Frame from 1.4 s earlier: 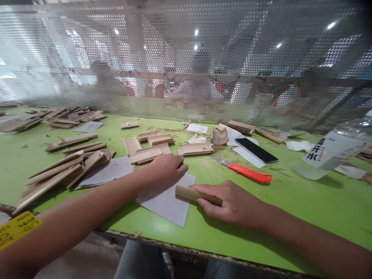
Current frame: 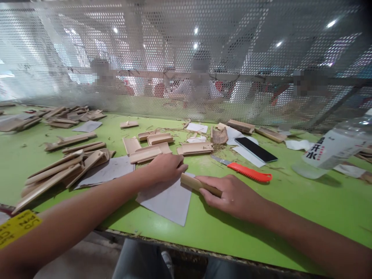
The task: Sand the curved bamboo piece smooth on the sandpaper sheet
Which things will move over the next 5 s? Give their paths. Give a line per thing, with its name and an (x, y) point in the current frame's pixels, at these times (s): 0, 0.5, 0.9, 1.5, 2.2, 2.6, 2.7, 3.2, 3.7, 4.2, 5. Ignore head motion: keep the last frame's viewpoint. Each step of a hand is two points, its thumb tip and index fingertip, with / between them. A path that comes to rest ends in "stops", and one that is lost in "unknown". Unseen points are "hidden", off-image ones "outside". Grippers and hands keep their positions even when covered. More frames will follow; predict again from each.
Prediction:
curved bamboo piece: (201, 187) (200, 193) (199, 192) (200, 187) (195, 203) (196, 203) (196, 203) (196, 203) (196, 203) (192, 202) (192, 198)

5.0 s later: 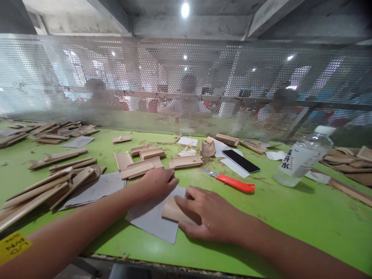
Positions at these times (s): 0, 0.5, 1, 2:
white tissue: (235, 167) (231, 165) (229, 163) (189, 169)
left hand: (177, 179)/(170, 183) (179, 178)/(170, 184) (179, 178)/(170, 184) (192, 171)/(189, 182)
right hand: (181, 229)/(177, 207) (207, 170)/(205, 171) (231, 169)/(233, 164) (201, 170)/(197, 174)

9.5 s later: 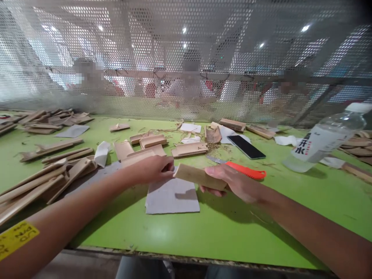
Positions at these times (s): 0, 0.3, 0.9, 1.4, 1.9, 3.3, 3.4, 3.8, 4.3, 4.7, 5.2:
curved bamboo piece: (201, 177) (197, 180) (201, 175) (205, 182) (197, 182) (195, 194) (202, 179) (202, 176) (203, 164) (208, 158) (215, 151)
grey sandpaper sheet: (172, 193) (173, 193) (171, 192) (172, 192) (173, 192) (172, 194) (173, 193) (173, 193) (174, 191) (174, 190) (183, 168)
left hand: (173, 174)/(167, 173) (173, 174)/(168, 174) (176, 173)/(171, 173) (175, 174)/(170, 173) (176, 176)/(169, 175) (173, 200)/(182, 168) (173, 200)/(182, 169) (175, 199)/(182, 169) (172, 185)/(162, 168) (171, 179)/(166, 167) (175, 150)/(179, 149)
right hand: (202, 168)/(204, 193) (201, 176)/(185, 181) (206, 161)/(195, 182) (203, 168)/(205, 191) (196, 186)/(195, 181) (196, 193)/(187, 176) (197, 189)/(189, 172) (201, 177)/(195, 162) (202, 169)/(199, 154) (204, 161)/(203, 147) (210, 153)/(208, 143)

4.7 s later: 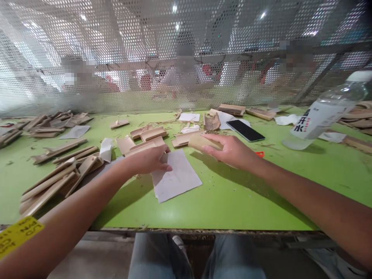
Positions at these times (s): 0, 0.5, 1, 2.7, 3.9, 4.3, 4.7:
curved bamboo piece: (205, 143) (210, 136) (209, 137) (199, 174) (201, 168) (199, 167) (197, 176)
grey sandpaper sheet: (176, 175) (178, 153) (174, 149) (173, 179) stops
left hand: (172, 167)/(167, 157) (173, 139)/(177, 139) (165, 136)/(174, 136) (185, 190)/(183, 145) (185, 188)/(185, 151) (185, 189)/(183, 147) (186, 189)/(184, 146)
right hand: (203, 147)/(201, 135) (208, 139)/(206, 130) (207, 140)/(206, 130) (200, 174)/(214, 178) (200, 175)/(222, 177) (198, 176)/(190, 173) (198, 179)/(200, 181)

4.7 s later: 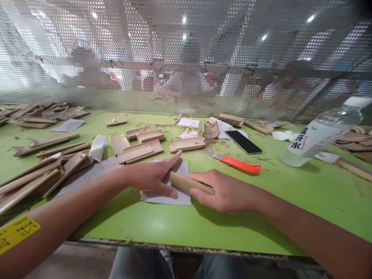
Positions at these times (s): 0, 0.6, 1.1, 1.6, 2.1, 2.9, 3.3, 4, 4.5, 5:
curved bamboo piece: (192, 185) (196, 182) (200, 177) (196, 190) (200, 172) (193, 187) (194, 177) (190, 181) (190, 177) (192, 177)
right hand: (194, 189)/(195, 191) (194, 183)/(185, 171) (196, 179)/(184, 164) (195, 184)/(182, 172) (196, 176)/(186, 161) (192, 180)/(180, 172) (191, 173)/(184, 164) (191, 180)/(180, 168) (192, 186)/(177, 171) (193, 183)/(179, 170)

